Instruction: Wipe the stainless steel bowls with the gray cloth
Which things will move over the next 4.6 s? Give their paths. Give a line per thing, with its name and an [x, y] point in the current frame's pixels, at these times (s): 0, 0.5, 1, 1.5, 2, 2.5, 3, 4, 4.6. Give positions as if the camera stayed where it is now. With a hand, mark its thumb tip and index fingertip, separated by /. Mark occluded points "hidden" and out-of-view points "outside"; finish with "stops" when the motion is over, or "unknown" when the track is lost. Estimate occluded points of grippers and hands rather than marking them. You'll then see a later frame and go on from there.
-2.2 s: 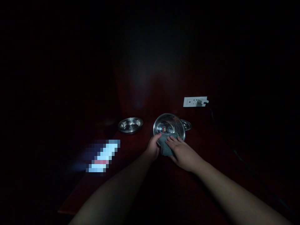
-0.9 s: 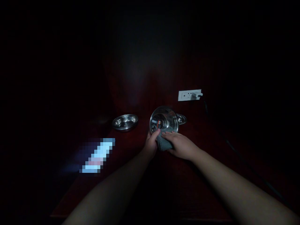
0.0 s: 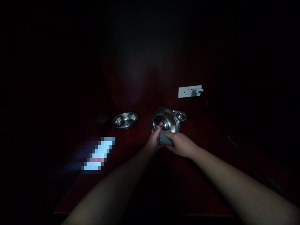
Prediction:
gray cloth: [165, 138] [167, 135] [168, 135] [169, 133] [170, 132] [174, 129] [183, 120] [166, 139] [167, 139]
left hand: [159, 126]/[161, 125] [159, 126]/[162, 125] [159, 126]/[163, 126] [168, 137]/[162, 127] [169, 137]/[166, 132] [167, 133]/[165, 129] [165, 136]/[165, 131] [161, 131]/[165, 129] [162, 133]/[162, 127]
right hand: [166, 146]/[161, 139] [170, 137]/[167, 142] [167, 135]/[163, 137] [173, 127]/[169, 129] [172, 138]/[169, 131] [180, 130]/[173, 123] [187, 118]/[185, 116] [167, 145]/[159, 137] [170, 145]/[161, 139]

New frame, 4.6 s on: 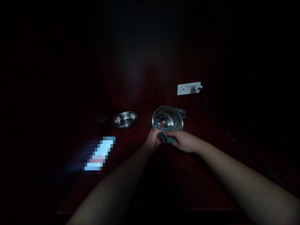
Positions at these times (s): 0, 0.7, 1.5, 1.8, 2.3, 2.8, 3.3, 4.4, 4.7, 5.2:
left hand: [163, 131]/[162, 125] [164, 130]/[163, 125] [162, 127]/[170, 128] [166, 130]/[171, 129] stops
right hand: [170, 143]/[162, 137] [171, 141]/[163, 137] [168, 133]/[163, 131] [169, 130]/[166, 127] [168, 135]/[166, 136] [169, 139]/[167, 141] [168, 139]/[166, 141] [169, 140]/[167, 141] [169, 139]/[167, 141] [172, 141]/[171, 143]

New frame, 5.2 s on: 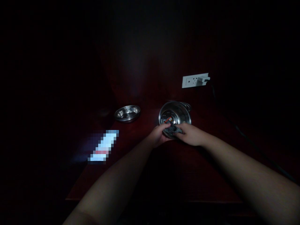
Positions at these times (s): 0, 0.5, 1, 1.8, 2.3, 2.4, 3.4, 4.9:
left hand: [170, 125]/[175, 124] [170, 125]/[175, 125] [170, 124]/[175, 123] [162, 117]/[174, 119] [163, 117]/[173, 119] [163, 117]/[174, 119] [165, 118]/[176, 120] [170, 122]/[172, 121]
right hand: [175, 134]/[174, 137] [178, 135]/[174, 137] [176, 135]/[174, 137] [170, 140]/[166, 133] [170, 141]/[167, 134] [170, 140]/[167, 135] [171, 139]/[169, 136] [172, 137]/[169, 136]

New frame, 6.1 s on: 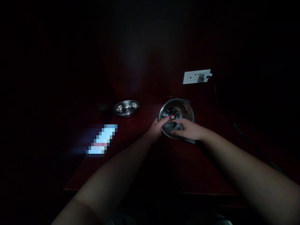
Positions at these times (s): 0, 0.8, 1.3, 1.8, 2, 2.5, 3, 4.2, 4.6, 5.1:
deep stainless steel bowl: [176, 117] [177, 117] [178, 117] [178, 117] [178, 117] [178, 118] [177, 118] [181, 122] stops
gray cloth: [172, 128] [173, 128] [173, 128] [173, 129] [173, 128] [172, 128] [171, 127] [173, 121] [174, 122] [172, 124]
right hand: [172, 133]/[169, 132] [170, 133]/[166, 127] [170, 133]/[166, 126] [171, 133]/[166, 127] [171, 133]/[166, 127] [172, 133]/[167, 126] [173, 133]/[168, 129] [173, 125]/[169, 115] [172, 125]/[168, 116] [173, 130]/[167, 121]

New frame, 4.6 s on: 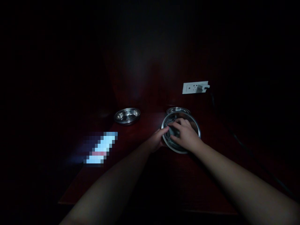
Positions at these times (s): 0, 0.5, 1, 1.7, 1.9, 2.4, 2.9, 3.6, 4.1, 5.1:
left hand: [168, 127]/[174, 127] [168, 126]/[174, 128] [168, 126]/[175, 128] [167, 126]/[174, 132] [166, 126]/[173, 133] [167, 125]/[175, 131] stops
right hand: [172, 135]/[168, 125] [172, 139]/[167, 130] [173, 140]/[166, 134] [172, 137]/[167, 133] [172, 139]/[171, 137] [170, 140]/[173, 144] [171, 141]/[173, 144] [173, 132]/[172, 136] [172, 141]/[174, 144] [172, 141]/[171, 143]

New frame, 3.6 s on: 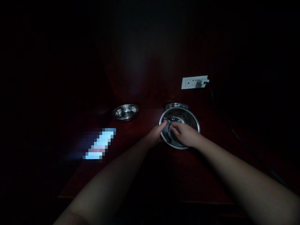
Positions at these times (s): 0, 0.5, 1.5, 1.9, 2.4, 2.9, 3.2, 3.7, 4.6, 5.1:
deep stainless steel bowl: [180, 128] [180, 128] [181, 127] [180, 126] [177, 124] [175, 122] [174, 122] [171, 120] [170, 116] [168, 115]
left hand: [166, 121]/[173, 127] [167, 121]/[174, 127] [171, 126]/[174, 125] [168, 123]/[173, 124] [162, 118]/[171, 123] [160, 117]/[170, 121] [160, 117]/[170, 120] [157, 116]/[168, 119] [166, 123]/[168, 120] [165, 123]/[164, 118]
right hand: [171, 128]/[170, 131] [170, 137]/[172, 139] [170, 136]/[170, 138] [170, 128]/[171, 131] [166, 132]/[163, 125] [166, 134]/[161, 126] [164, 139]/[161, 127] [167, 141]/[160, 128] [166, 136]/[160, 128] [166, 136]/[163, 132]

